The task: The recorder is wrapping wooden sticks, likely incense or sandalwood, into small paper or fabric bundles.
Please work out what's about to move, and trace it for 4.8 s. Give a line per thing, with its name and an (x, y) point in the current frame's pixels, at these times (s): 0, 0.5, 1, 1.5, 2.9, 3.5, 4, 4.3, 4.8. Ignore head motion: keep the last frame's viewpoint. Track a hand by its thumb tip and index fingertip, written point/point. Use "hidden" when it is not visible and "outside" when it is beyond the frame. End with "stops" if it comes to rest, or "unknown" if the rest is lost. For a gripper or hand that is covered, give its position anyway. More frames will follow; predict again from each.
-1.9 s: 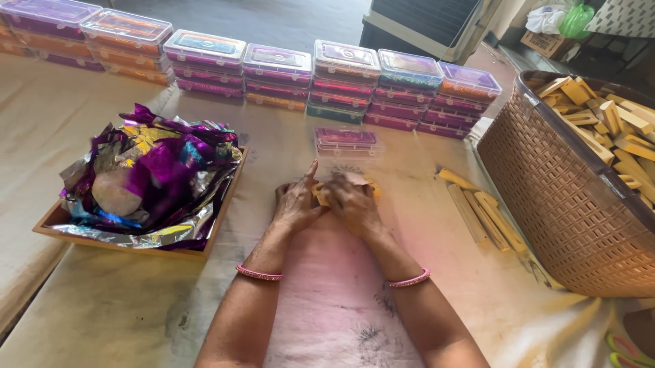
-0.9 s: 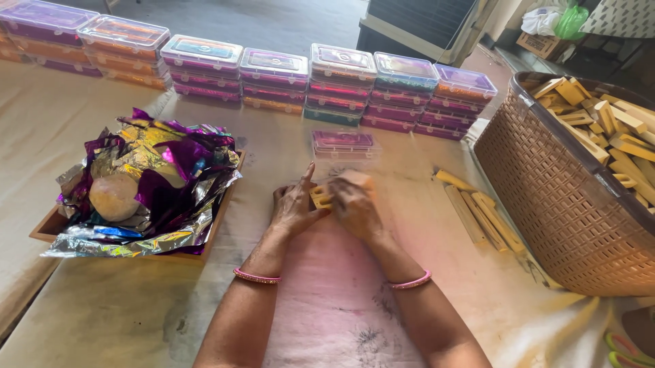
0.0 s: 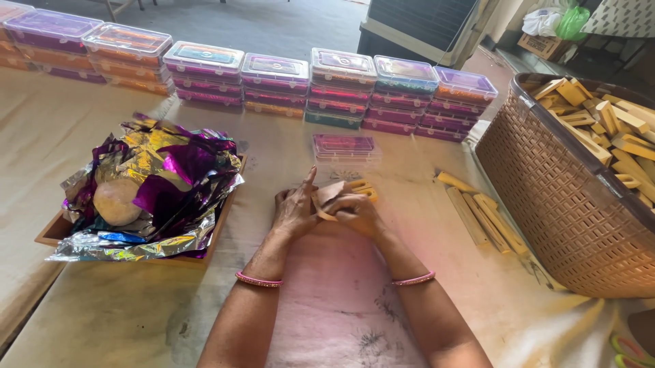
peach cloth: (329, 197) (334, 183) (373, 187) (369, 183) (369, 181) (377, 185) (385, 172) (386, 172) (398, 180)
left hand: (330, 218)/(311, 166) (328, 218)/(311, 166) (330, 216)/(312, 164) (330, 215)/(312, 164) (331, 215)/(313, 164) (331, 215)/(321, 169) (322, 206)/(332, 188) (317, 205)/(328, 203) (332, 201)/(326, 198)
right hand: (335, 215)/(324, 209) (328, 202)/(321, 185) (343, 193)/(351, 173) (340, 196)/(349, 177) (350, 191)/(351, 176) (382, 190)/(377, 187) (390, 182)/(388, 171) (393, 182)/(390, 173) (400, 182)/(402, 171)

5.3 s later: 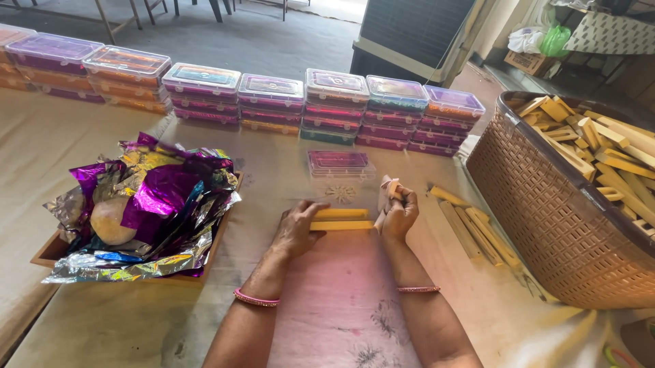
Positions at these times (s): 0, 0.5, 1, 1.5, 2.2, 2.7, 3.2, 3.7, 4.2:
bunch of yellow wooden sticks: (339, 219) (328, 217) (336, 221) (338, 217) (338, 213) (339, 211) (322, 216) (330, 215) (332, 213)
peach cloth: (388, 197) (346, 201) (388, 203) (317, 207) (322, 204) (321, 205) (347, 204) (370, 205) (333, 205)
left hand: (324, 235)/(328, 207) (314, 229)/(315, 202) (320, 226)/(319, 204) (313, 223)/(300, 180) (310, 227)/(297, 178) (315, 225)/(297, 179) (321, 229)/(301, 178) (321, 231)/(305, 180) (319, 227)/(303, 180)
right hand: (393, 196)/(396, 190) (355, 211)/(348, 202) (393, 194)/(394, 192) (307, 232)/(299, 215) (318, 230)/(307, 214) (313, 234)/(302, 219) (333, 222)/(327, 206) (357, 211)/(351, 196) (323, 230)/(314, 213)

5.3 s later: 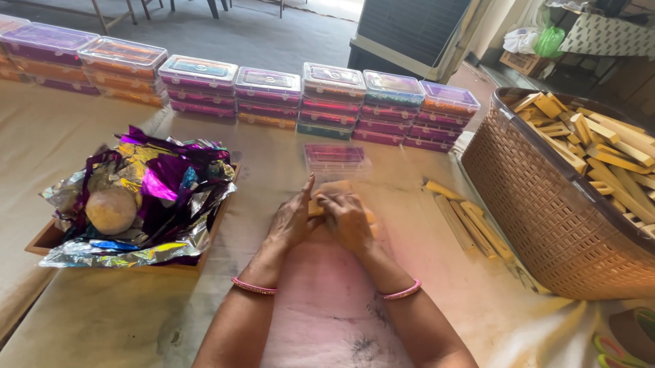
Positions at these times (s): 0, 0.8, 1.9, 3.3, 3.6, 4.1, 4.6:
bunch of yellow wooden sticks: (330, 205) (335, 192) (326, 188) (342, 212) (335, 208) (326, 206) (323, 204)
peach cloth: (337, 193) (329, 185) (341, 213) (347, 215) (364, 211) (347, 221) (358, 212)
left hand: (322, 221)/(308, 175) (314, 191)/(326, 187) (308, 192)/(320, 183) (342, 217)/(339, 200) (334, 217)/(329, 188) (324, 207)/(323, 192) (329, 222)/(329, 215)
right hand: (326, 214)/(320, 198) (322, 210)/(329, 183) (340, 206)/(340, 183) (349, 190)/(354, 178) (378, 186)/(381, 176) (342, 196)/(341, 187) (369, 186)/(371, 181)

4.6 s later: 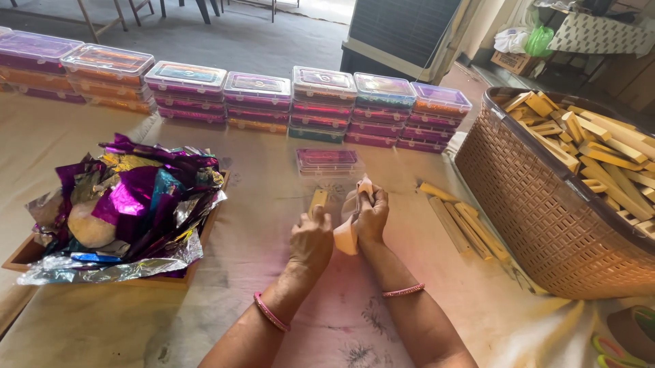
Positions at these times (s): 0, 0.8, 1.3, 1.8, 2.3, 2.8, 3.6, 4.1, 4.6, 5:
bunch of yellow wooden sticks: (316, 210) (286, 194) (308, 207) (309, 207) (307, 200) (311, 214) (316, 215) (317, 190) (326, 205) (306, 192)
peach cloth: (352, 217) (295, 225) (319, 207) (323, 216) (336, 213) (303, 205) (313, 206) (351, 198) (354, 169) (295, 198)
left hand: (323, 228)/(322, 221) (271, 194)/(282, 181) (313, 203)/(311, 181) (303, 203)/(303, 182) (306, 205)/(287, 181) (311, 226)/(288, 202) (315, 222)/(301, 189) (308, 200)/(305, 189) (316, 205)/(330, 207) (294, 195)/(310, 199)
right hand: (363, 190)/(365, 185) (289, 240)/(285, 210) (326, 208)/(338, 176) (306, 214)/(323, 184) (334, 213)/(331, 194) (310, 222)/(306, 206) (311, 220)/(311, 213) (361, 188)/(361, 186) (336, 199)/(354, 171) (298, 228)/(298, 208)

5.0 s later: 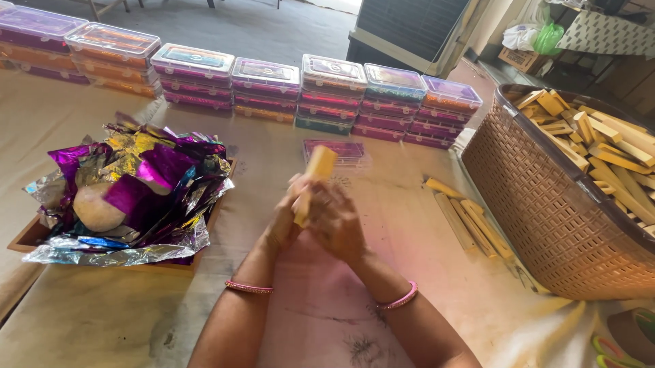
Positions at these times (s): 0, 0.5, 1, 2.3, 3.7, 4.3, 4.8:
bunch of yellow wooden sticks: (313, 185) (300, 184) (318, 206) (322, 211) (323, 202) (321, 196) (326, 194)
peach cloth: (303, 191) (286, 217) (319, 191) (340, 209) (317, 205) (328, 175) (354, 194)
left hand: (301, 187)/(317, 192) (285, 180)/(306, 186) (324, 216)/(307, 177) (323, 228)/(299, 175) (312, 211)/(295, 170) (316, 193)/(325, 182) (316, 196)/(326, 189)
right hand: (306, 221)/(306, 201) (293, 242)/(294, 217) (338, 208)/(328, 197) (337, 210)/(338, 208) (312, 219)/(310, 206) (320, 204)/(335, 174) (363, 183)/(356, 178)

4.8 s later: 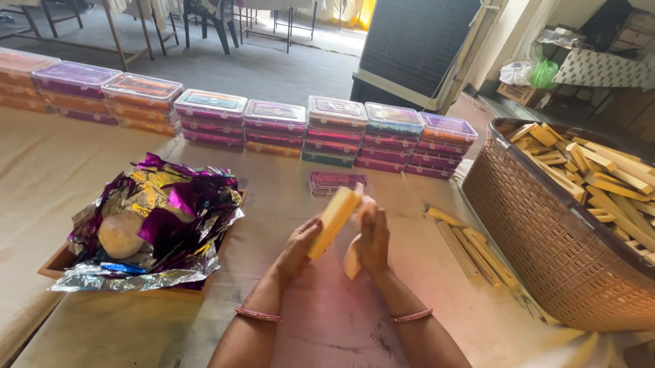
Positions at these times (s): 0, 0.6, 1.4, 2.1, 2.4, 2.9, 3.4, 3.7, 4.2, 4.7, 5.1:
bunch of yellow wooden sticks: (333, 222) (337, 228) (335, 225) (325, 229) (328, 226) (326, 230) (338, 223) (330, 205) (346, 224) (344, 233) (335, 209)
peach cloth: (359, 222) (369, 218) (354, 227) (355, 245) (324, 225) (342, 224) (361, 247) (316, 217) (379, 211) (358, 213) (324, 209)
left hand: (322, 224)/(332, 217) (327, 229)/(338, 221) (329, 227)/(337, 223) (328, 238)/(311, 222) (326, 243)/(302, 224) (327, 246)/(310, 226) (328, 243)/(319, 218) (318, 216)/(326, 209) (331, 225)/(342, 224) (331, 225)/(344, 225) (319, 217)/(332, 213)
right hand: (368, 212)/(361, 207) (370, 216)/(372, 202) (360, 211)/(356, 202) (349, 230)/(350, 218) (329, 240)/(331, 215) (340, 232)/(343, 214) (362, 220)/(360, 209) (327, 235)/(325, 208) (380, 207)/(386, 193) (352, 215)/(366, 192) (338, 224)/(345, 204)

